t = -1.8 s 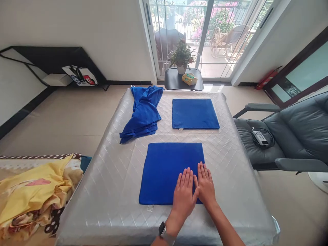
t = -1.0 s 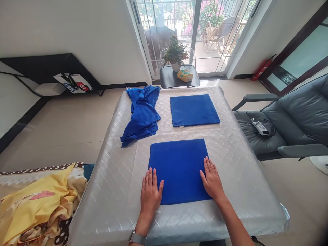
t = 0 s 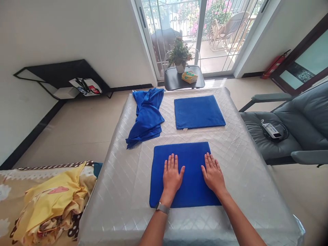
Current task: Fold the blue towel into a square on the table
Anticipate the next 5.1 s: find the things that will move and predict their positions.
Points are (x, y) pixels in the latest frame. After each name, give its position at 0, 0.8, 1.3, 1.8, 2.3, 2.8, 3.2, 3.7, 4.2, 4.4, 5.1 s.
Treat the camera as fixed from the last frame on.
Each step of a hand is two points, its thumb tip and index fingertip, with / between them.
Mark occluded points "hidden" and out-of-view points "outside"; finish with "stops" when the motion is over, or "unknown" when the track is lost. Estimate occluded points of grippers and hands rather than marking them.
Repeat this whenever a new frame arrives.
left hand: (183, 167)/(176, 155) (193, 158)/(187, 146) (186, 155)/(182, 144) (165, 154)/(157, 145) (206, 154)/(202, 144) (176, 156)/(170, 145) (156, 155)/(147, 147) (203, 152)/(200, 143) (172, 154)/(167, 144) (168, 153)/(163, 144) (170, 153)/(163, 143)
right hand: (203, 166)/(206, 154) (200, 153)/(203, 142) (200, 153)/(203, 142) (200, 153)/(202, 143) (202, 155)/(201, 144) (200, 153)/(202, 143) (200, 153)/(202, 143) (202, 154)/(202, 143) (200, 153)/(202, 143) stops

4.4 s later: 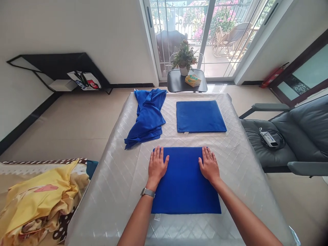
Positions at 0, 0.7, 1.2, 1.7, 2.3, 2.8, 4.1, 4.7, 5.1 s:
left hand: (168, 157)/(163, 146) (170, 156)/(163, 146) (203, 160)/(201, 150) (166, 159)/(159, 149) (165, 162)/(160, 152) (195, 171)/(191, 158) (188, 194)/(185, 178) (168, 200)/(161, 185) (186, 189)/(179, 174)
right hand: (200, 158)/(203, 148) (199, 160)/(202, 149) (201, 161)/(202, 150) (200, 159)/(203, 149) (199, 168)/(203, 156) (200, 169)/(204, 158) (202, 195)/(207, 181) (202, 191)/(206, 176) (201, 181)/(206, 169)

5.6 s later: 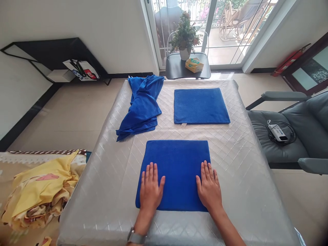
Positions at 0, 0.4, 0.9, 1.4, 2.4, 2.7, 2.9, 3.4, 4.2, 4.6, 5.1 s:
left hand: (164, 178)/(156, 165) (157, 182)/(148, 168) (200, 168)/(196, 152) (161, 161)/(152, 149) (200, 151)/(199, 140) (176, 149)/(172, 138) (164, 149)/(160, 138) (159, 149)/(155, 137) stops
right hand: (197, 176)/(202, 163) (197, 167)/(202, 154) (198, 160)/(202, 147) (197, 159)/(202, 147) (200, 153)/(201, 141) stops

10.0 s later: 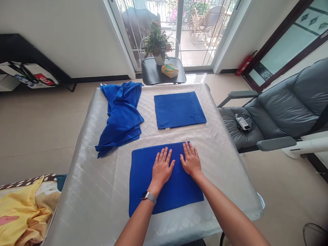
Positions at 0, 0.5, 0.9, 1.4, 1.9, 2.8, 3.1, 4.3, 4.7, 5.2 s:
left hand: (174, 161)/(172, 149) (152, 167)/(143, 156) (188, 161)/(183, 149) (150, 174)/(141, 163) (150, 174)/(142, 163) (149, 173)/(140, 163) (169, 172)/(165, 159) (151, 185)/(144, 173) stops
right hand: (182, 155)/(184, 143) (182, 155)/(184, 144) (183, 156)/(184, 144) (183, 155)/(184, 143) (182, 154)/(184, 143) (184, 169)/(187, 157) stops

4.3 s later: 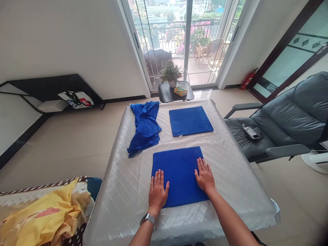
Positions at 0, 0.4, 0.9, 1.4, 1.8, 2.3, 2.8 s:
left hand: (168, 183)/(163, 171) (168, 182)/(163, 170) (168, 182)/(163, 170) (168, 182)/(163, 170) (168, 183)/(163, 170) (168, 183)/(163, 171) (204, 190)/(202, 177)
right hand: (197, 170)/(198, 159) (197, 170)/(198, 159) (197, 170)/(198, 158) (196, 169)/(197, 159) (201, 187)/(201, 174) (201, 188)/(202, 175) (204, 189)/(200, 176)

